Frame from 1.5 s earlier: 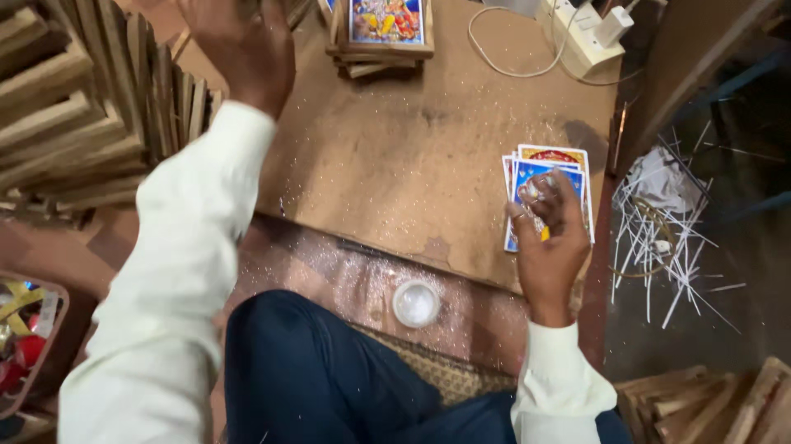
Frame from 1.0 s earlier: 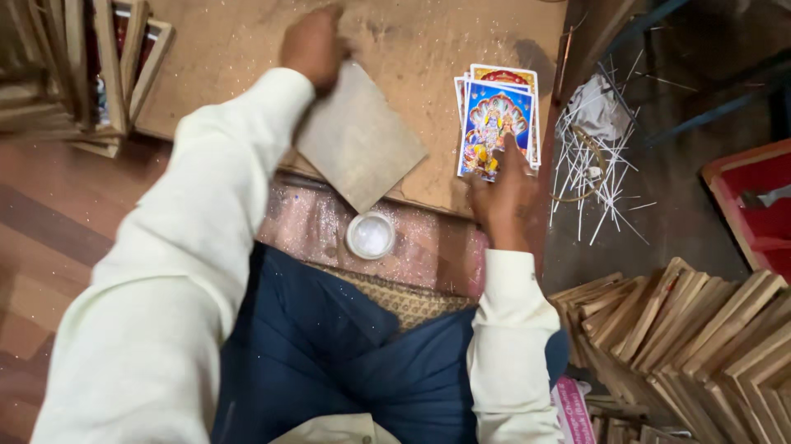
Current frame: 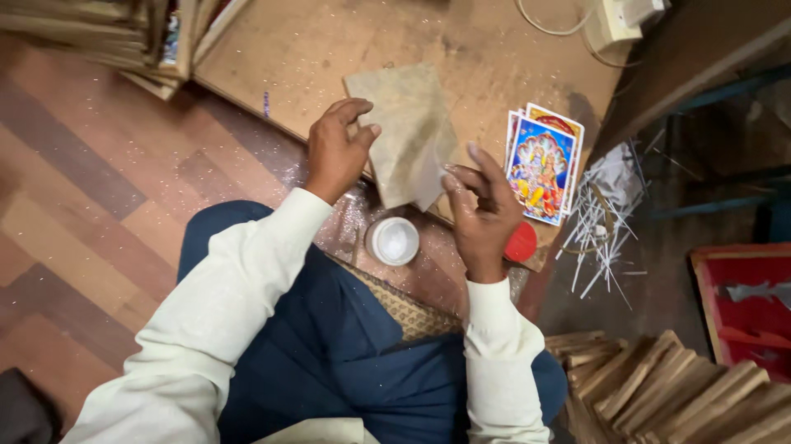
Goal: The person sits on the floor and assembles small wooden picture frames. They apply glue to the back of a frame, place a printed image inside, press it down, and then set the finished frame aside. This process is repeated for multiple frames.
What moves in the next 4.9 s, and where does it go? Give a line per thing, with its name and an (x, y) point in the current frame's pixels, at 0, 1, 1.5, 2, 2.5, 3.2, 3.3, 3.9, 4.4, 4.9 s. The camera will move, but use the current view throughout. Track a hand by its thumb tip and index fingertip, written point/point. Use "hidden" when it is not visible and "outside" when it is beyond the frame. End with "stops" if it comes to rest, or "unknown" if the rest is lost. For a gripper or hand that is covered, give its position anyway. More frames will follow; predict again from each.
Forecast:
blue deity print: (430, 168) (416, 137) stops
left hand: (375, 128)/(369, 104) (400, 171)/(405, 133) (410, 165)/(413, 140) (399, 157)/(410, 136) (402, 168)/(402, 124) (400, 172)/(394, 123) (400, 172)/(395, 122) (395, 159)/(397, 151) (398, 167)/(397, 144) (400, 176)/(396, 134)
right hand: (450, 181)/(476, 150) (384, 267)/(399, 239) (399, 282)/(405, 250) (400, 276)/(407, 249) (446, 199)/(454, 179) (427, 155)/(428, 137) (449, 138)/(453, 118) (444, 95)/(443, 82) (395, 116)/(392, 96) (457, 150)/(460, 135)

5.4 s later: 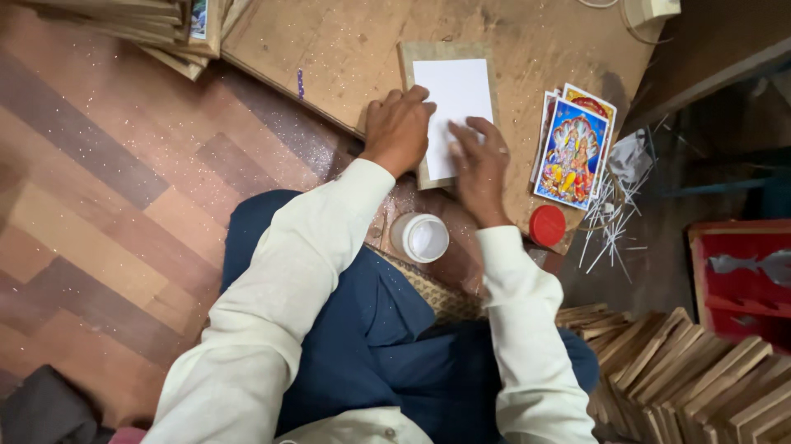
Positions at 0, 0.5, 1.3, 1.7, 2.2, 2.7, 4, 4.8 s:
wooden picture frame with mottled backing: (449, 113) (449, 113) (449, 113) (449, 113) (455, 107) (432, 130) (441, 133) (441, 133)
blue deity print: (455, 118) (455, 118) (455, 118) (451, 133) (547, 147) (608, 121) (454, 136) (448, 138)
left hand: (417, 129)/(431, 115) (430, 138)/(429, 124) (430, 149)/(430, 113) (427, 149)/(427, 119) (425, 161)/(417, 160) (456, 189)/(462, 184) (439, 159)/(446, 138) (429, 157)/(431, 141)
right hand: (453, 147)/(452, 124) (443, 192)/(442, 169) (495, 177)/(507, 156) (456, 193)/(470, 165) (576, 195)/(624, 180) (595, 189)/(646, 184) (463, 183)/(493, 172) (459, 181)/(510, 164)

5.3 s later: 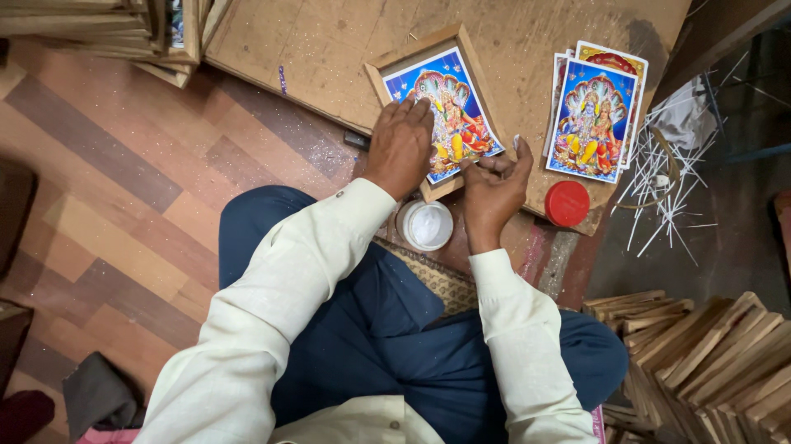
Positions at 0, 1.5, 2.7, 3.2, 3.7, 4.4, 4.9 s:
blue deity print: (441, 116) (440, 114) (442, 112) (444, 113) (444, 114) (438, 113) (430, 104)
left hand: (428, 147)/(430, 112) (448, 163)/(432, 96) (416, 70)/(399, 44) (414, 59)/(398, 50) (417, 57)/(398, 45) (441, 136)/(433, 107) (453, 116)/(438, 60)
right hand: (465, 161)/(516, 139) (459, 177)/(529, 137) (417, 194)/(493, 134) (415, 187)/(493, 139) (414, 187)/(495, 138) (439, 175)/(517, 120) (428, 184)/(507, 119)

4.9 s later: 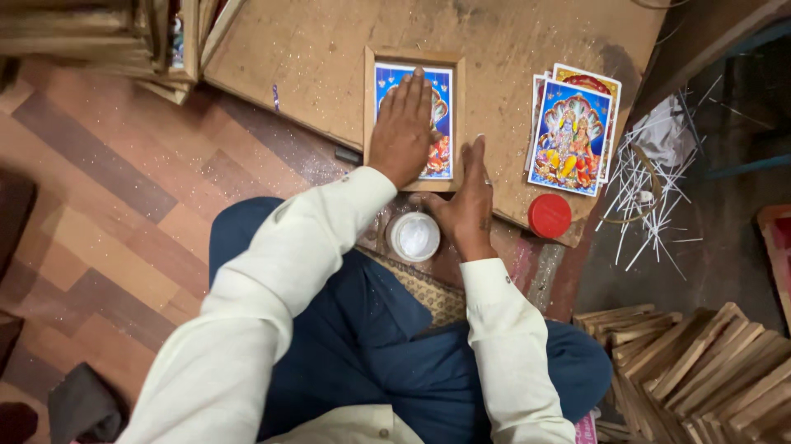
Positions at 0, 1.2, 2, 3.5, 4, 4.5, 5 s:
left hand: (437, 134)/(422, 82) (402, 87)/(417, 75) (389, 94)/(391, 81) (450, 140)/(447, 87) (450, 114)/(405, 60) (442, 162)/(400, 120) (403, 167)/(407, 164)
right hand: (414, 198)/(487, 136) (429, 148)/(498, 100) (386, 163)/(447, 83) (430, 185)/(481, 131) (429, 182)/(477, 133) (438, 178)/(475, 133) (449, 156)/(509, 110)

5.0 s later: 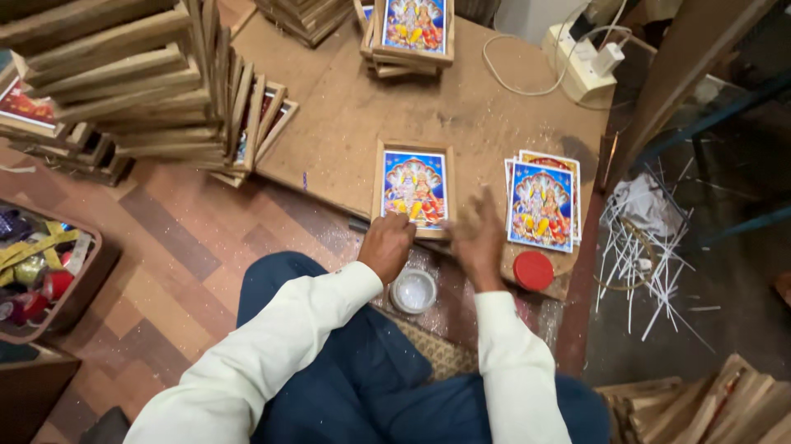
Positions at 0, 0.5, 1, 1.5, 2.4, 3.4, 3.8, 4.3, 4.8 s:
wooden picture frame with mottled backing: (414, 187) (415, 4) (417, 7) hidden hidden hidden hidden hidden hidden
blue deity print: (414, 190) (415, 6) (417, 7) hidden hidden hidden hidden hidden hidden
blue deity print: (541, 206) (541, 206) (541, 206) (541, 206) (536, 179) (424, 203) stops
left hand: (405, 236)/(408, 233) (418, 46)/(427, 32) unknown
right hand: (443, 226)/(489, 188) (467, 211)/(500, 185) (453, 216)/(483, 188) (535, 207)/(576, 183) (528, 214)/(534, 190) (482, 225)/(494, 198) (468, 231)/(463, 213) (434, 314)/(434, 284) (414, 325)/(427, 295)

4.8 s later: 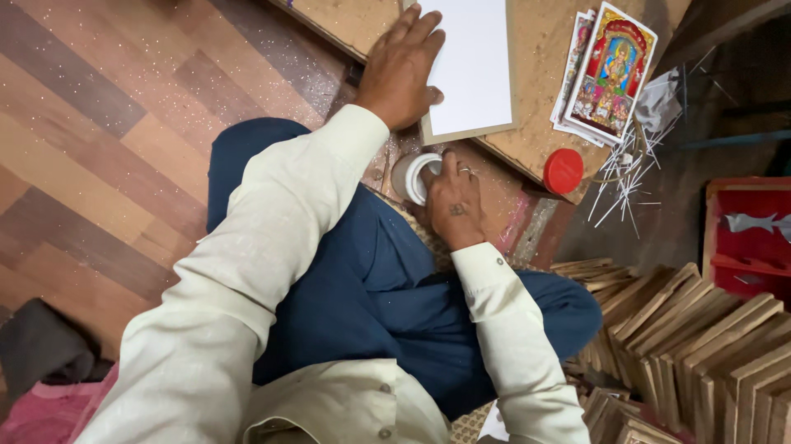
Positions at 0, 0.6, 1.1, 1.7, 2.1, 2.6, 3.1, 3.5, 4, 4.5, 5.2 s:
left hand: (435, 95)/(440, 34) (433, 97)/(438, 35) (434, 97)/(438, 32) (434, 100)/(435, 38) (435, 101)/(433, 40) (434, 100)/(429, 61) (434, 99)/(429, 71) (432, 93)/(428, 65) (423, 70)/(426, 68) (418, 72)/(425, 69) (429, 94)/(426, 63)
right hand: (408, 206)/(427, 175) (408, 193)/(430, 173) (476, 160)/(482, 135) (458, 93)/(465, 65) (507, 32)/(507, 13) (491, 17)/outside (438, 38)/(429, 4) (484, 34)/outside (464, 113)/(443, 78) (514, 96)/(497, 61) (490, 156)/(479, 112)

